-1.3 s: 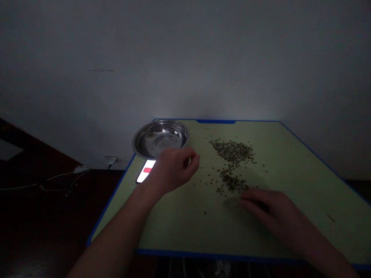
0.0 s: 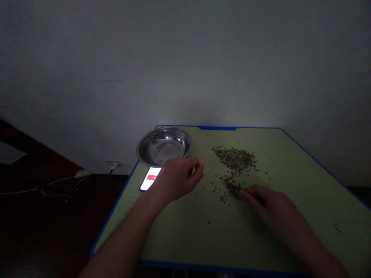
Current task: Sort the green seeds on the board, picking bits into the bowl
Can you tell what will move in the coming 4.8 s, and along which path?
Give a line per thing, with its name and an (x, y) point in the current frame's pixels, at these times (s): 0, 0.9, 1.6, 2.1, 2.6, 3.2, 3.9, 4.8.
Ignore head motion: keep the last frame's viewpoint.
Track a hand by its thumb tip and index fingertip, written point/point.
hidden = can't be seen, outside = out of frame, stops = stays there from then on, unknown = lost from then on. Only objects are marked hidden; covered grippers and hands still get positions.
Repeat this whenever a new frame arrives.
clear plastic scraper: (250, 207) (228, 188) (220, 193) (229, 165) (220, 168) (217, 185) (217, 179) (194, 201)
pile of green seeds: (235, 165) (234, 162) (234, 159) (238, 175) (238, 174) (238, 162) (239, 164) (235, 164)
left hand: (200, 168)/(196, 176) (201, 169)/(196, 177) (200, 169)/(195, 177) (200, 168)/(195, 177) (200, 168)/(194, 177) (199, 168)/(194, 175) (198, 166)/(193, 175) (187, 154)/(182, 167)
right hand: (242, 192)/(242, 201) (223, 173)/(230, 182) (206, 177)/(210, 182) (222, 152)/(220, 154) (212, 155)/(213, 154) (202, 170)/(203, 170) (203, 166)/(206, 167) (181, 192)/(179, 195)

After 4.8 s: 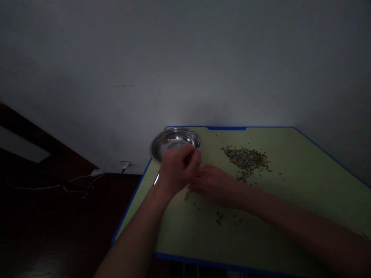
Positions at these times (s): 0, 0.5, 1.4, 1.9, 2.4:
clear plastic scraper: (204, 198) (213, 211) (237, 192) (231, 204) (229, 223)
right hand: (191, 189)/(189, 192) (198, 199)/(201, 206) (227, 178)/(229, 185) (222, 191)/(224, 194) (214, 208)/(220, 209)

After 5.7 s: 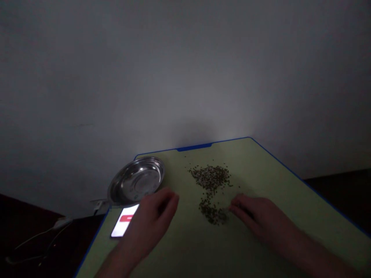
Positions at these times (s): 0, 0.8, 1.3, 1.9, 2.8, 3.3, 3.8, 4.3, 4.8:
clear plastic scraper: (239, 222) (218, 187) (219, 182) (246, 210) (245, 225) (242, 230) (244, 231) (231, 232) (222, 264)
pile of green seeds: (211, 185) (205, 178) (209, 184) (213, 195) (213, 195) (213, 195) (213, 195) (212, 192) (211, 195)
right hand: (231, 208)/(234, 216) (212, 178)/(216, 180) (210, 174)/(213, 171) (237, 196)/(242, 203) (234, 207)/(237, 213) (234, 214)/(240, 222) (231, 211)/(236, 216) (220, 213)/(227, 218) (210, 238)/(217, 244)

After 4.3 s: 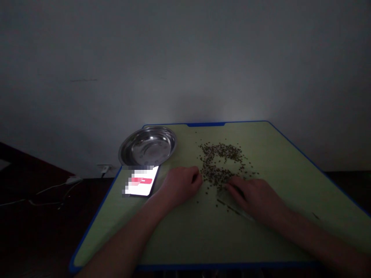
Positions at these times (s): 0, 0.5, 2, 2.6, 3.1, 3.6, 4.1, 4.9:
clear plastic scraper: (235, 202) (225, 226) (217, 249) (215, 253) (218, 219) (228, 186) (223, 174) (211, 176)
pile of green seeds: (221, 167) (222, 169) (222, 169) (222, 169) (222, 169) (217, 166) (216, 159) (219, 157)
left hand: (199, 177)/(195, 183) (199, 177)/(195, 183) (198, 177)/(195, 184) (198, 177)/(195, 183) (195, 172)/(193, 181) (191, 167)/(186, 177) (187, 164)/(180, 175) (190, 167)/(183, 178)
right hand: (227, 186)/(232, 191) (215, 205)/(221, 211) (207, 236)/(212, 242) (207, 234)/(211, 242) (209, 207)/(211, 214) (223, 171)/(226, 178) (221, 162)/(223, 166) (204, 165)/(206, 162)

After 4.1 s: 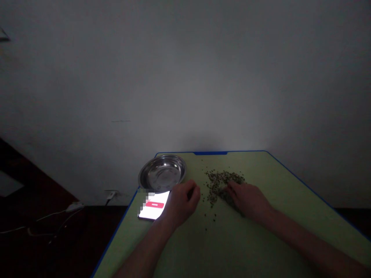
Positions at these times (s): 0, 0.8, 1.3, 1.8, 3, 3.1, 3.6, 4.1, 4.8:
clear plastic scraper: (231, 202) (219, 204) (218, 201) (216, 208) (236, 225) (236, 222) (232, 230) (233, 232) (230, 233)
left hand: (197, 189)/(192, 199) (200, 191)/(194, 202) (200, 191)/(193, 201) (199, 190)/(193, 201) (201, 193)/(196, 203) (201, 194)/(196, 204) (202, 195)/(196, 204) stops
right hand: (228, 189)/(231, 193) (212, 192)/(214, 188) (211, 190)/(213, 185) (203, 200)/(206, 196) (226, 212)/(235, 220) (226, 209)/(235, 218) (224, 215)/(232, 223) (224, 216)/(233, 224) (222, 216)/(229, 226)

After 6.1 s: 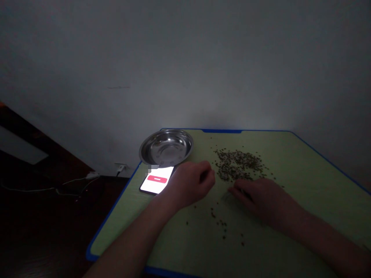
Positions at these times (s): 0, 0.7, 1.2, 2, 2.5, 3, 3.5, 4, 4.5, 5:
clear plastic scraper: (239, 204) (214, 203) (199, 216) (204, 237) (210, 223) (225, 253) (230, 264) (249, 226) (250, 252) (238, 257)
left hand: (211, 174)/(205, 183) (204, 167)/(198, 177) (202, 165)/(195, 175) (200, 163)/(193, 172) (200, 163)/(194, 173) (202, 166)/(197, 176) (204, 167)/(198, 177) (205, 168)/(199, 177) stops
right hand: (233, 188)/(240, 198) (199, 187)/(203, 185) (180, 210)/(184, 199) (184, 236)/(190, 220) (192, 212)/(200, 206) (205, 234)/(216, 233) (207, 243)/(219, 247) (234, 202)/(245, 213) (233, 223)/(244, 235) (220, 232)/(231, 241)

